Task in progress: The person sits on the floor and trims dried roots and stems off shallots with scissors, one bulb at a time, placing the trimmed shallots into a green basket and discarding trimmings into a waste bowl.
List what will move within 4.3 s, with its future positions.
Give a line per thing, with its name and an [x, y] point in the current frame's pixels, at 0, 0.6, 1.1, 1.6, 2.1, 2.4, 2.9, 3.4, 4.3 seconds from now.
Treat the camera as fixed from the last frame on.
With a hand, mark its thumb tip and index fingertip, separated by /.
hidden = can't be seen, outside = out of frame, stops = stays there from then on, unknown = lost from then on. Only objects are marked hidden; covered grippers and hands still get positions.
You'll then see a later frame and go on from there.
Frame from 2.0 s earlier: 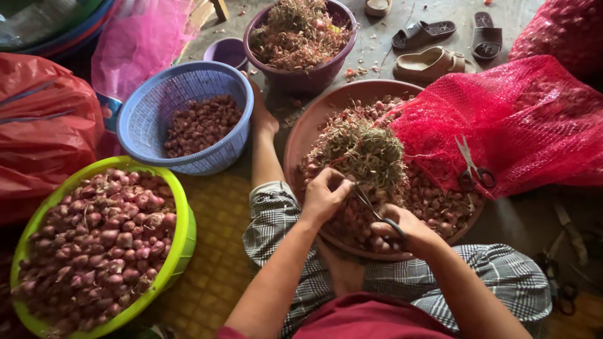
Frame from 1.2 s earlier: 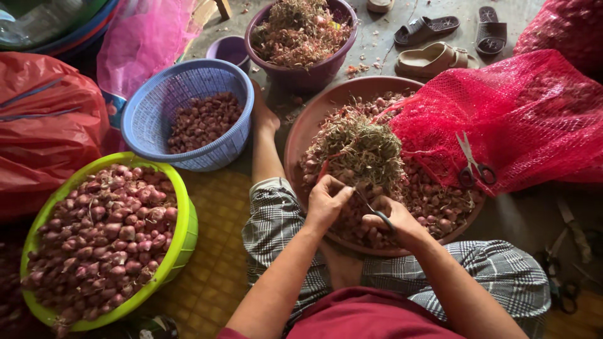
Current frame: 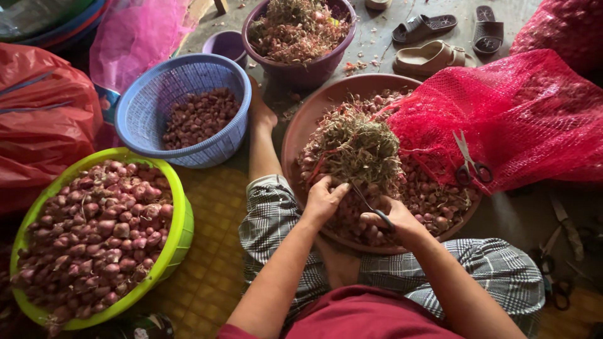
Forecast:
black-handled scissors: [374, 210] [378, 212] [383, 213] [377, 217] [393, 207] [396, 217] [378, 209] [421, 223] [387, 213]
left hand: [348, 185]/[342, 188] [349, 191]/[344, 191] [350, 193]/[342, 184] [348, 202]/[345, 200] [356, 191]/[348, 182] [353, 185]/[352, 185] [350, 190]/[350, 201] [359, 201]/[357, 196] [351, 203]/[353, 201]
right hand: [365, 216]/[368, 213] [372, 221]/[376, 215] [376, 223]/[380, 210] [366, 228]/[373, 217] [385, 217]/[391, 207] [389, 229]/[394, 221] [369, 217]/[372, 208] [408, 234]/[413, 219] [373, 223]/[378, 194]

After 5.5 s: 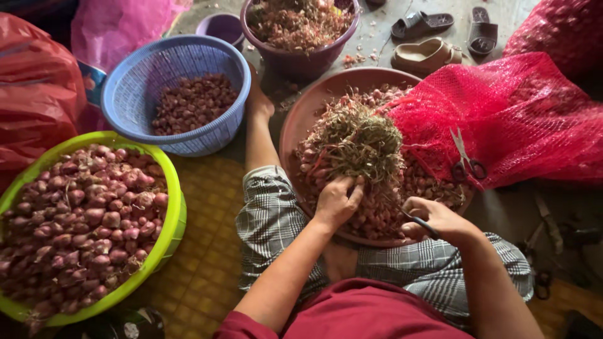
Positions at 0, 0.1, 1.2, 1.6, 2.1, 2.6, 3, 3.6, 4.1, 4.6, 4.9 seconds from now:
black-handled scissors: [413, 218] [404, 211] [391, 202] [396, 210] [396, 206] [412, 219] [398, 217] [412, 215] [406, 227] [398, 231] [401, 226]
left hand: [363, 183]/[359, 183] [363, 182]/[359, 183] [363, 184]/[357, 180] [358, 184]/[352, 182] [360, 188]/[355, 186] [367, 197]/[359, 186] [367, 202]/[361, 196] [376, 192]/[365, 188] [367, 203]/[365, 201] [368, 207]/[367, 208] [360, 205]/[361, 206]
right hand: [404, 229]/[404, 218] [398, 224]/[397, 215] [378, 208]/[379, 195] [388, 218]/[385, 199] [380, 211]/[377, 192] [402, 227]/[404, 216] [385, 226]/[380, 203] [398, 224]/[402, 212] [395, 237]/[394, 221] [388, 243]/[388, 220] [389, 236]/[394, 223]

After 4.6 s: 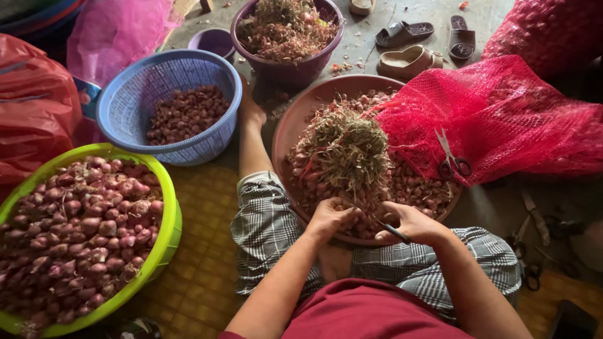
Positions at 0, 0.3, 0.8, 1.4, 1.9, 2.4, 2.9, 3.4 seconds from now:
black-handled scissors: [387, 227] [390, 222] [396, 220] [392, 222] [376, 212] [376, 213] [405, 223] [402, 216]
left hand: [358, 205]/[357, 206] [350, 204]/[351, 204] [359, 197]/[350, 194] [354, 201]/[346, 199] [350, 196]/[355, 208] [353, 200]/[359, 207] [357, 192]/[347, 192] [358, 195]/[345, 195]
right hand: [378, 238]/[378, 217] [379, 231]/[383, 219] [385, 230]/[390, 219] [382, 232]/[387, 221] [366, 223]/[364, 210] [364, 222]/[367, 209] [395, 234]/[397, 222] [392, 227]/[396, 217]

